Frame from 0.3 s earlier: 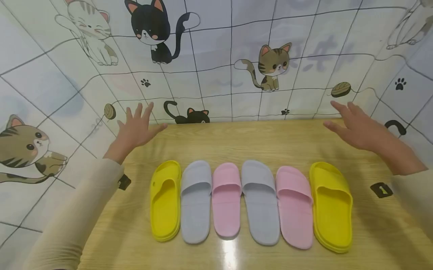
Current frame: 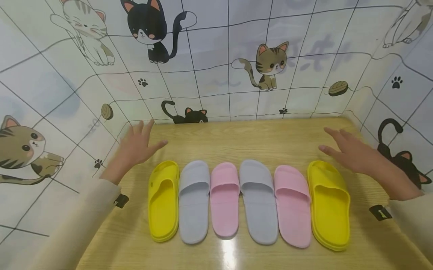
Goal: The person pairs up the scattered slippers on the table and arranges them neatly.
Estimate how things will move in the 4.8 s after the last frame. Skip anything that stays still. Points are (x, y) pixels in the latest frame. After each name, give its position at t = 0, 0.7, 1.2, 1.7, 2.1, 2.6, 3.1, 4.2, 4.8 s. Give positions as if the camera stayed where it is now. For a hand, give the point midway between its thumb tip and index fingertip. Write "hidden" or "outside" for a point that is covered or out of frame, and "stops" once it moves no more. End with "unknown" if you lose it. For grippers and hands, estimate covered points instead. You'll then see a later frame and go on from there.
yellow slipper: (164, 200) (164, 200) (162, 201) (163, 201) (163, 201) (163, 201) (163, 197) (164, 166) (162, 162)
yellow slipper: (329, 203) (329, 203) (329, 204) (330, 191) (330, 178) (329, 161) (328, 147) (326, 141) (325, 138)
left hand: (162, 130) (173, 168) (174, 178) (174, 179) (174, 178) (174, 178) (174, 176) (171, 153) (172, 154)
right hand: (327, 137) (316, 174) (315, 180) (315, 171) (316, 161) (321, 148) (324, 135) (321, 130) (317, 129)

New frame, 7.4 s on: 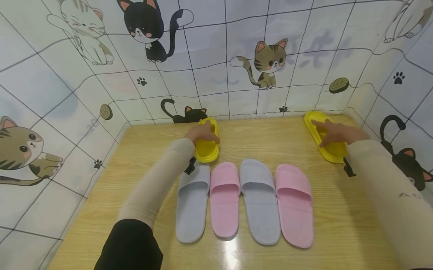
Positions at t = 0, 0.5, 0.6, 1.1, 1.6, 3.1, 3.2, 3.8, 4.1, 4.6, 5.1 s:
yellow slipper: (207, 140) (220, 139) (222, 139) (231, 139) (242, 138) (270, 137) (272, 137) (284, 139) (289, 139) (295, 137) (300, 138)
left hand: (217, 132) (230, 131) (232, 131) (241, 131) (250, 130) (278, 135) (279, 137) (285, 140) (289, 138) (299, 142) (303, 145)

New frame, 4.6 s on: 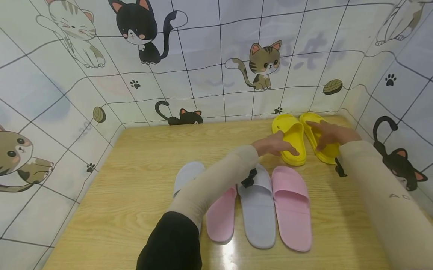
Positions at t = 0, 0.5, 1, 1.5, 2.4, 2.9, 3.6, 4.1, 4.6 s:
pink slipper: (221, 204) (221, 204) (221, 204) (221, 204) (221, 204) (220, 204) (217, 205) (215, 194) (215, 195)
pink slipper: (292, 207) (292, 207) (292, 207) (292, 207) (292, 207) (291, 208) (290, 203) (287, 193) (285, 193)
left hand: (294, 143) (298, 147) (273, 142) (233, 156) (224, 179) (223, 180) (219, 181) (217, 174) (217, 177)
right hand: (316, 136) (319, 136) (318, 134) (309, 134) (277, 184) (278, 182) (274, 180) (274, 173) (270, 176)

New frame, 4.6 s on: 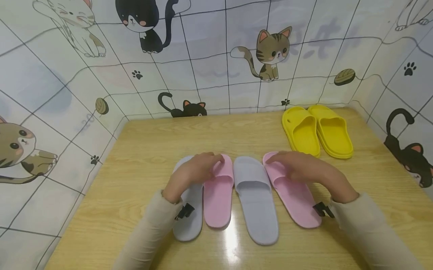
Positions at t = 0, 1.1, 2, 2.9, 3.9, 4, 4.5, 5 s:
pink slipper: (219, 190) (216, 184) (220, 151) (233, 136) (243, 132) stops
pink slipper: (291, 189) (284, 181) (276, 149) (273, 133) stops
left hand: (221, 172) (226, 193) (228, 160) (243, 142) (255, 139) (254, 137) (254, 137) (246, 132)
right hand: (276, 171) (285, 193) (269, 156) (266, 139) (267, 138) (266, 138) (266, 138) (266, 130)

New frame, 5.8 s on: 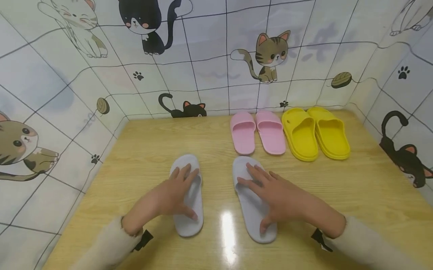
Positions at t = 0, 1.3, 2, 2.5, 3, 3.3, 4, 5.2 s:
gray slipper: (187, 194) (188, 190) (190, 178) (192, 162) (188, 156) (187, 154) (188, 153) (191, 139)
gray slipper: (255, 198) (241, 192) (231, 180) (226, 174) (218, 166) (217, 162) (217, 149) (217, 138)
left hand: (201, 191) (203, 200) (203, 185) (203, 168) (200, 161) (199, 159) (199, 156) (201, 142)
right hand: (251, 205) (237, 211) (226, 195) (218, 188) (211, 178) (210, 173) (209, 158) (212, 146)

